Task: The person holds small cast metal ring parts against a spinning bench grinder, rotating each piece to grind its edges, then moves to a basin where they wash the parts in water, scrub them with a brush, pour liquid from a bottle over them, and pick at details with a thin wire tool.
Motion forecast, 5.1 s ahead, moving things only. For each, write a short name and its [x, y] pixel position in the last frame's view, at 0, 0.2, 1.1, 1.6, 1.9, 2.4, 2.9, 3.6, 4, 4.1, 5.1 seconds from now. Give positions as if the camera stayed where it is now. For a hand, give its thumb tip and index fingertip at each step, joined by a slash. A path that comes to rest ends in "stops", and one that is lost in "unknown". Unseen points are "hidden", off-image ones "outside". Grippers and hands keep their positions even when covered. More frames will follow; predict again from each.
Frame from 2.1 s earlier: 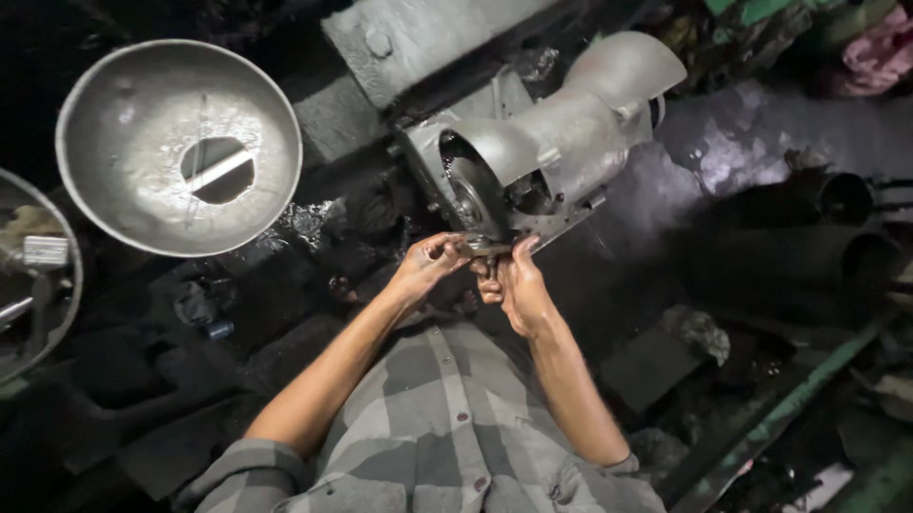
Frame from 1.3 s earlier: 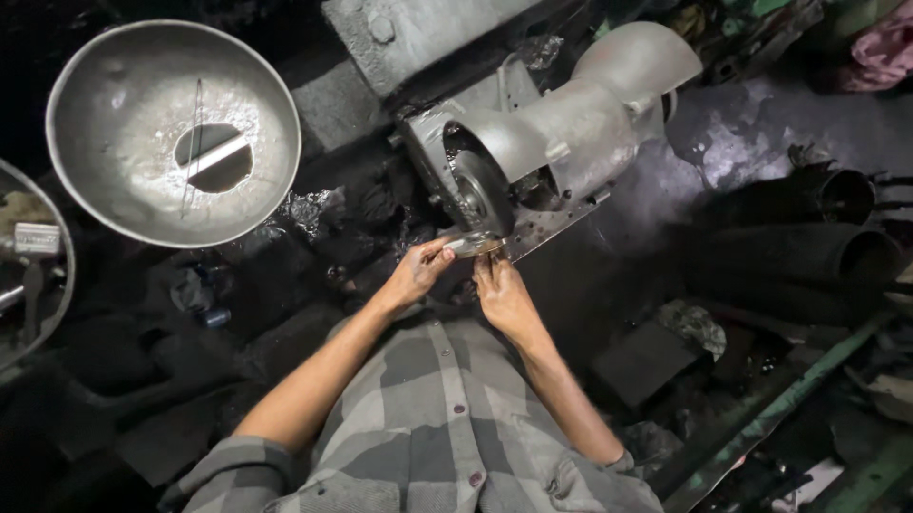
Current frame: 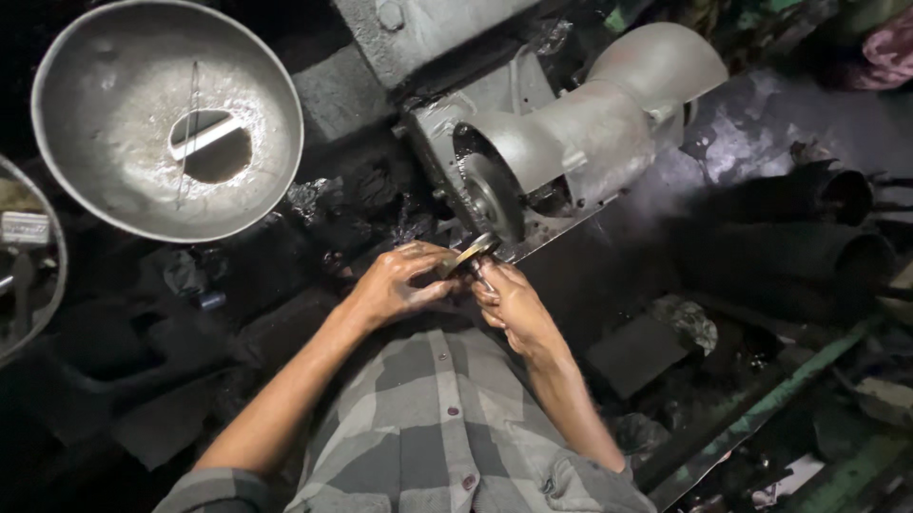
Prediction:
round steel disc with shaft: [469, 255] [465, 253] [475, 244] [493, 260] [477, 261] [466, 251] [470, 246] [482, 265] [469, 250] stops
left hand: [448, 288]/[453, 257] [454, 284]/[455, 259] [474, 255]/[451, 257] [487, 279]/[479, 257] [467, 289]/[464, 265] [459, 268]/[456, 257] [466, 257]/[464, 246] [476, 292]/[474, 264] [468, 263]/[463, 262] [476, 260]/[470, 257] [468, 264]/[462, 260]
right hand: [487, 262]/[479, 275] [484, 259]/[480, 277] [495, 251]/[484, 266] [507, 264]/[494, 282] [495, 267]/[481, 290] [489, 256]/[474, 280] [489, 253]/[475, 278] [497, 271]/[489, 289] [491, 259]/[477, 282] stops

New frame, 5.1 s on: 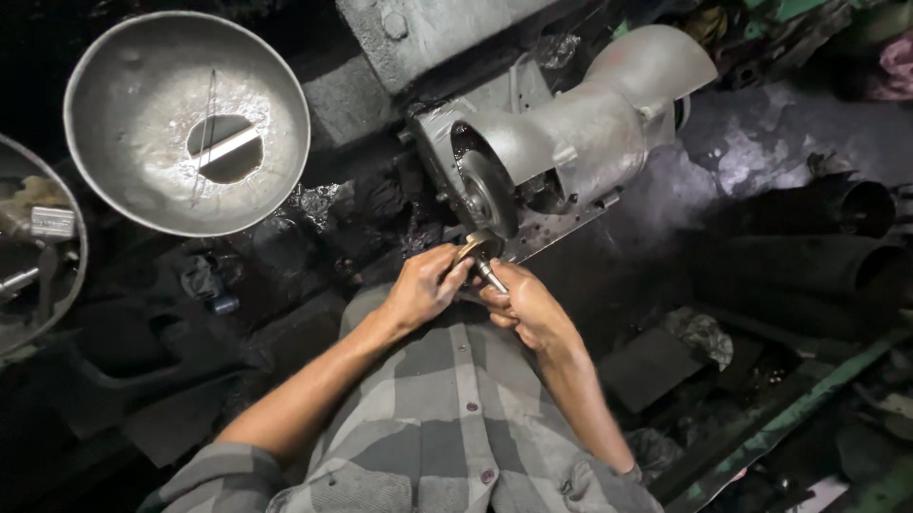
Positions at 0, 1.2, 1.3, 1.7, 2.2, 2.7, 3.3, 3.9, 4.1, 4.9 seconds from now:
round steel disc with shaft: [476, 249] [466, 245] [468, 244] [460, 247] [438, 239] [428, 236] [466, 241] [475, 263] [482, 277] [502, 240]
left hand: [469, 264]/[463, 261] [461, 251]/[464, 244] [465, 248]/[459, 248] [465, 253]/[452, 252] [439, 238]/[419, 246] [428, 259]/[426, 249] [472, 242]/[449, 246] [468, 260]/[466, 273] [466, 284]/[475, 263] [475, 204]/[516, 221]
right hand: [496, 260]/[480, 282] [489, 250]/[477, 272] [488, 250]/[480, 267] [481, 255]/[472, 270] [458, 245]/[454, 261] [449, 243]/[446, 260] [486, 251]/[479, 271] [515, 270]/[512, 269] [505, 285]/[507, 265] [511, 241]/[513, 229]

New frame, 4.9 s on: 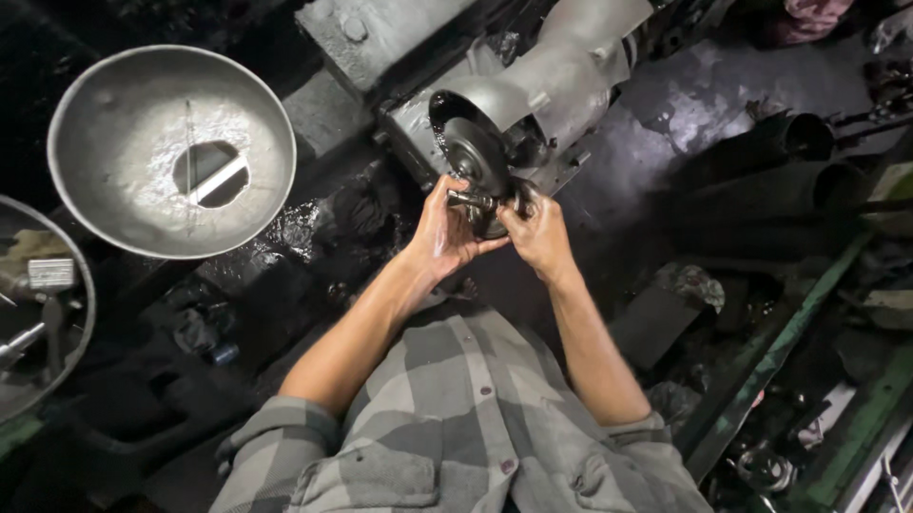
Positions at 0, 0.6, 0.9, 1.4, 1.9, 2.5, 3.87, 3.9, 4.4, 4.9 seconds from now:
round steel disc with shaft: [492, 211] [478, 216] [470, 217] [485, 212] [491, 230] [476, 216] stops
left hand: [462, 179]/[502, 191] [459, 186]/[488, 198] [451, 187]/[486, 198] [462, 183]/[493, 193] [488, 217]/[490, 212] [458, 183]/[472, 198] [466, 189]/[475, 197] [463, 190]/[474, 197] [466, 188]/[474, 198] [468, 190]/[489, 197]
right hand: [501, 212]/[500, 200] [491, 211]/[491, 200] [485, 216]/[487, 209] [496, 215]/[496, 192] [505, 240]/[503, 221] [493, 223]/[489, 220] [498, 217]/[493, 208] stops

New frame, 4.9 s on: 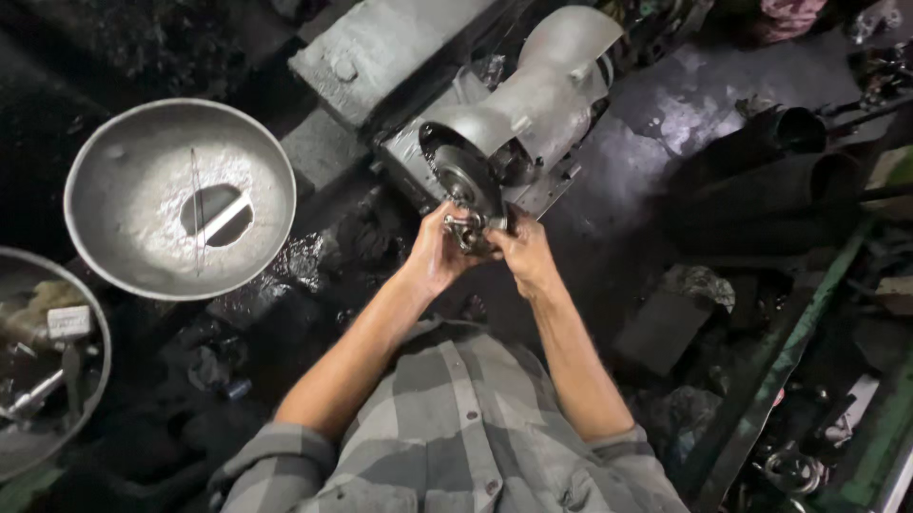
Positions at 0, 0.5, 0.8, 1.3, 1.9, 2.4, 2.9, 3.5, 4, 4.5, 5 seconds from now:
round steel disc with shaft: [478, 232] [472, 229] [474, 230] [482, 256] [471, 233] [469, 229] [485, 249] [474, 240] [472, 237] [489, 244] [477, 236]
left hand: [464, 212]/[485, 216] [453, 196]/[482, 214] [465, 198]/[486, 207] [470, 242]/[480, 239] [450, 203]/[471, 212] [450, 207]/[470, 219] [472, 240]/[469, 228] [449, 206]/[476, 214] [443, 208]/[473, 216] [466, 224]/[484, 234] [459, 208]/[472, 218]
right hand: [490, 236]/[489, 222] [486, 233]/[481, 217] [482, 234]/[484, 235] [498, 255]/[489, 244] [490, 233]/[486, 222] [485, 234]/[484, 224] [498, 248]/[497, 235] [490, 233]/[485, 221] [487, 235]/[484, 226] [498, 235]/[491, 236] [491, 235]/[489, 231]

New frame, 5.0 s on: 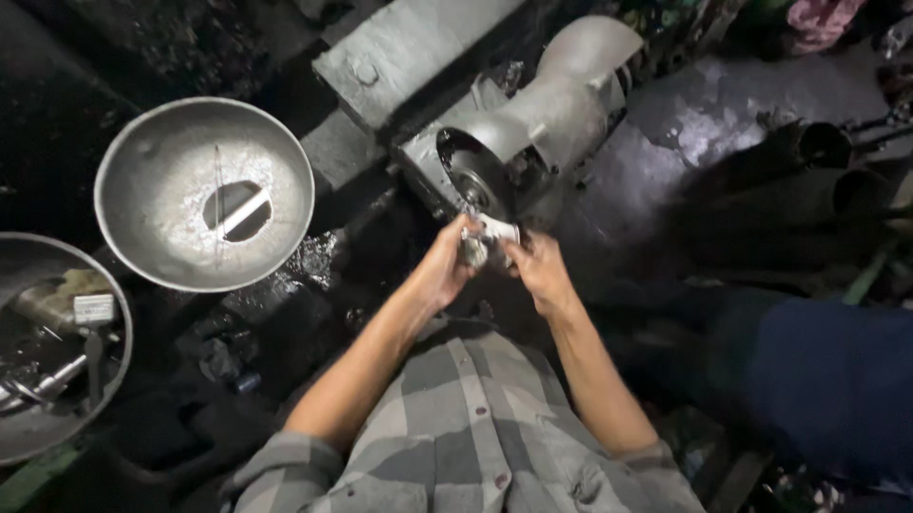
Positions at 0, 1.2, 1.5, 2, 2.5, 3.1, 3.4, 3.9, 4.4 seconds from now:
round steel disc with shaft: [489, 241] [490, 246] [485, 242] [491, 248] [493, 240] [488, 239] [493, 242] [521, 245] [508, 252]
left hand: [473, 213]/[485, 223] [471, 227]/[490, 227] [472, 214]/[488, 223] [475, 237]/[485, 240] [462, 214]/[480, 223] [452, 224]/[477, 230] [463, 230]/[482, 228] [482, 235]/[508, 245] [473, 245]/[503, 236]
right hand: [503, 240]/[502, 236] [503, 239]/[498, 240] [499, 238]/[495, 236] [499, 255]/[500, 246] [495, 242]/[494, 234] [492, 239]/[493, 235] [498, 240]/[499, 232] [527, 254]/[530, 241] [500, 263]/[508, 235]

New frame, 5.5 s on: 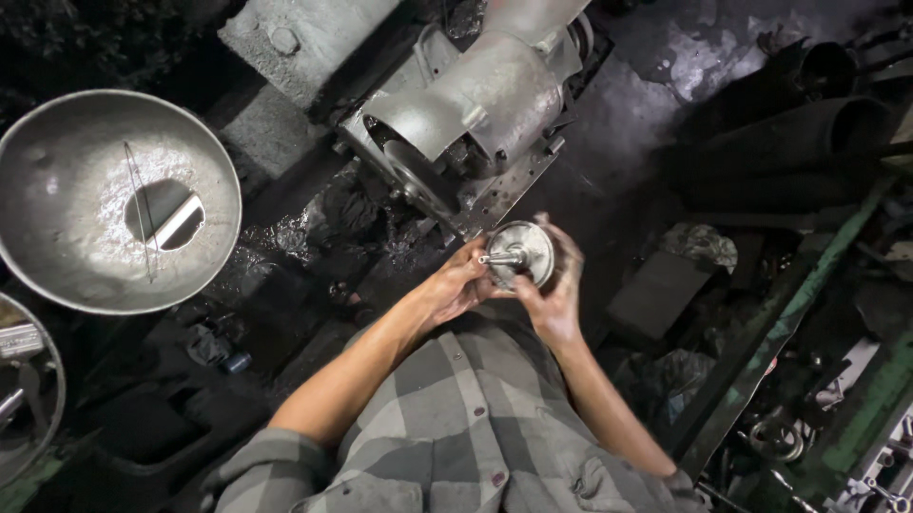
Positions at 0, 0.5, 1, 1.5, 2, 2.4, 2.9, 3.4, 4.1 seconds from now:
round steel disc with shaft: [519, 256] [451, 217] [519, 234] [455, 219] [489, 222] [494, 244] [480, 215] [486, 229] [524, 230]
left hand: [475, 260]/[509, 242] [403, 205]/[443, 198] [473, 225]/[503, 230] [393, 217]/[450, 211] [450, 215]/[482, 217] [467, 251]/[481, 226] [430, 205]/[477, 205] [441, 225]/[471, 221] [474, 225]/[510, 220]
right hand: [509, 279]/[538, 235] [449, 232]/[444, 228] [504, 259]/[530, 222] [449, 234]/[448, 206] [487, 240]/[496, 207] [485, 263]/[491, 227] [473, 228]/[476, 195] [476, 245]/[483, 214] [512, 261]/[543, 218]

